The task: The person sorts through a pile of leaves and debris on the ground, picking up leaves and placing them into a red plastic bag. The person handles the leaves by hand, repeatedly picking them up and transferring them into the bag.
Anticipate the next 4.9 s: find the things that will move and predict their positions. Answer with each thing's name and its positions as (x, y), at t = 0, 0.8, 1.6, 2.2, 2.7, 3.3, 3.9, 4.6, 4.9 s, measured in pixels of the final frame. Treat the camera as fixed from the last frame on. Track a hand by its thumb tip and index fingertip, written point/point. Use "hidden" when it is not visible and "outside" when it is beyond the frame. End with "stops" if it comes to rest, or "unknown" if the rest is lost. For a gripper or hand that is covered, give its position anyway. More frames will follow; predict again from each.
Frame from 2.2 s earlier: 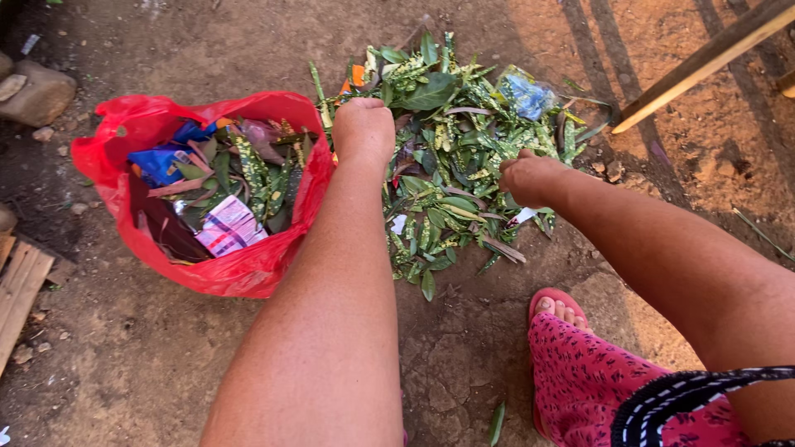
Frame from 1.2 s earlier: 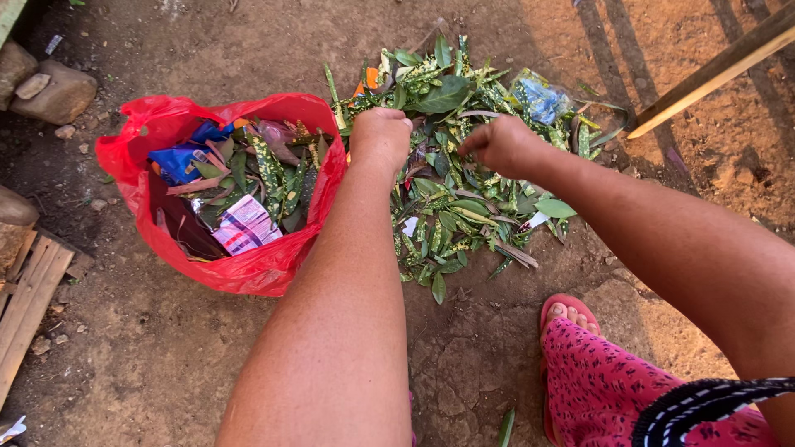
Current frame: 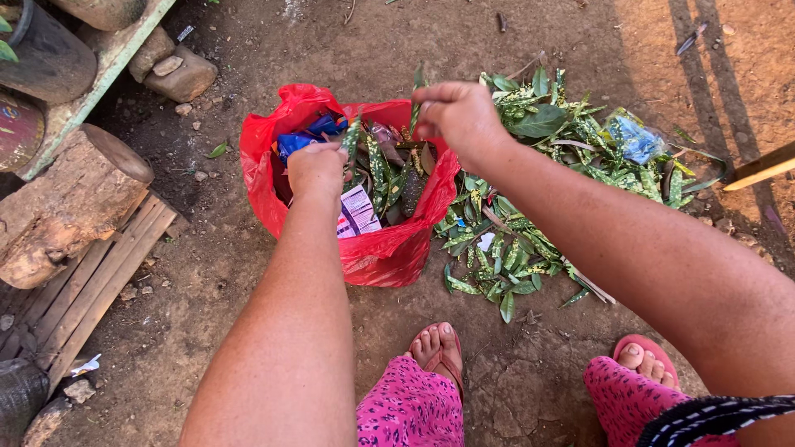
long yellow-speckled leaf: (352, 139) (336, 176) stops
narrow pinkish-brown dry leaf: hidden hidden (474, 147) (316, 140) (357, 155) (357, 155) (357, 155) (357, 155) hidden
short broad green leaf: hidden hidden hidden hidden hidden (530, 221) (532, 199) (427, 122) (355, 134)
narrow pale yellow leaf: hidden hidden hidden hidden hidden hidden (536, 195) (444, 114) (413, 119)
left hand: (347, 151)/(344, 142) (441, 124)/(441, 122) (454, 136)/(450, 133) (331, 144)/(331, 143) (394, 121)/(391, 113) (465, 122)/(471, 117) (468, 122)/(472, 118) (423, 130)/(418, 117) (354, 142)/(352, 141)
right hand: (424, 113)/(413, 100) (504, 200)/(488, 201) (490, 181)/(477, 169) (452, 154)/(439, 144) (547, 235)/(535, 239) (567, 244)/(534, 242) (558, 218)/(538, 211) (445, 153)/(438, 146) (419, 154)/(410, 146)

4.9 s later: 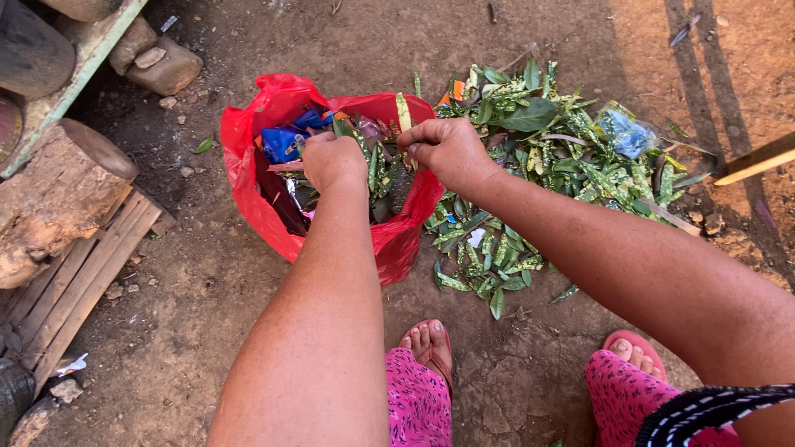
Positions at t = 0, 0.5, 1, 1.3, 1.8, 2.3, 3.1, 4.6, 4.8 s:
narrow pale yellow leaf: (404, 113) (380, 145) (358, 175) (344, 194) stops
long brown dry leaf: (580, 273) (580, 273) (580, 273) (580, 273) (580, 273) (565, 268) (470, 136) (350, 155) (364, 168)
brown dry leaf: hidden hidden hidden hidden hidden (567, 280) (432, 144) (335, 196) (333, 191)
left hand: (344, 137)/(341, 136) (372, 144)/(372, 139) (341, 141)/(336, 150) (385, 120)/(379, 112) (446, 108)/(442, 102) (455, 115)/(453, 108) (451, 110)/(449, 101) (315, 143)/(315, 141) (322, 135)/(323, 135)
right hand: (410, 150)/(401, 142) (382, 183)/(369, 179) (430, 160)/(420, 155) (508, 195)/(493, 193) (568, 269)/(552, 273) (559, 251)/(545, 258) (465, 101)/(456, 86) (389, 185)/(368, 180) (409, 163)/(393, 157)

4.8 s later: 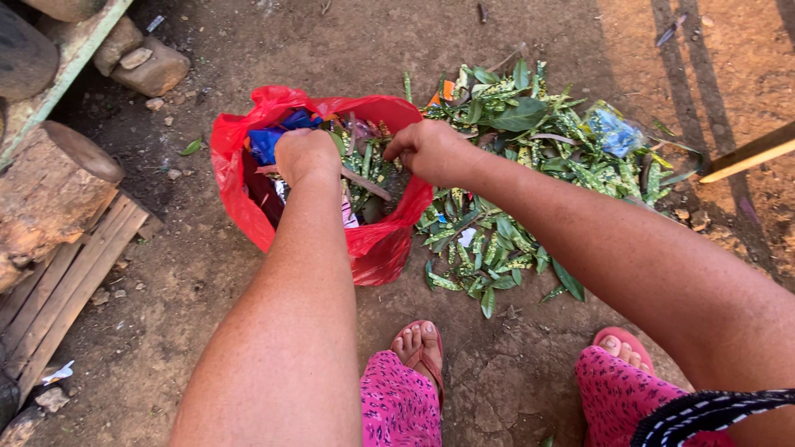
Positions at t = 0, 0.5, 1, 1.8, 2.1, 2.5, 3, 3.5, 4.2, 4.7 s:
small green leaf: hidden hidden hidden hidden hidden hidden (513, 150) (415, 117) (335, 139) (335, 139)
large dark green leaf: (568, 278) (568, 278) (568, 278) (568, 278) (568, 278) (568, 278) (568, 278) (568, 278) (568, 278) (545, 233)
left hand: (316, 135)/(316, 135) (409, 107)/(409, 100) (448, 112)/(450, 107) (446, 111)/(449, 109) (444, 109)/(446, 105) (444, 108)/(441, 105) (444, 113)/(441, 107) (413, 101)/(404, 96) (394, 98)/(387, 98) (487, 101)/(479, 116)
right hand: (404, 162)/(387, 156) (540, 202)/(515, 201) (535, 257)/(497, 250) (527, 220)/(517, 208) (535, 211)/(528, 188) (547, 209)/(527, 179) (523, 161)/(519, 137) (428, 117)/(424, 104) (491, 163)/(487, 165) (564, 280)/(549, 275)

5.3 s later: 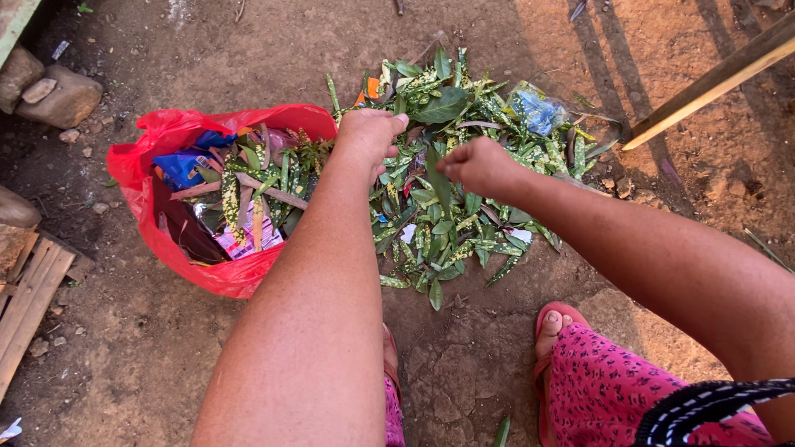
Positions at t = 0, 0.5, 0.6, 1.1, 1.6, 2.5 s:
large dark green leaf: (437, 180) (317, 184) (304, 195) (284, 196) stops
left hand: (404, 120)/(392, 118) (328, 109)/(318, 99) (309, 117)/(305, 107) (261, 142)/(249, 140) (351, 112)/(345, 105) (387, 123)/(384, 120)
right hand: (448, 174)/(441, 171) (329, 163)/(309, 147) (316, 173)/(295, 153) (368, 166)/(358, 164) (473, 193)/(455, 191) (481, 194)/(467, 193)

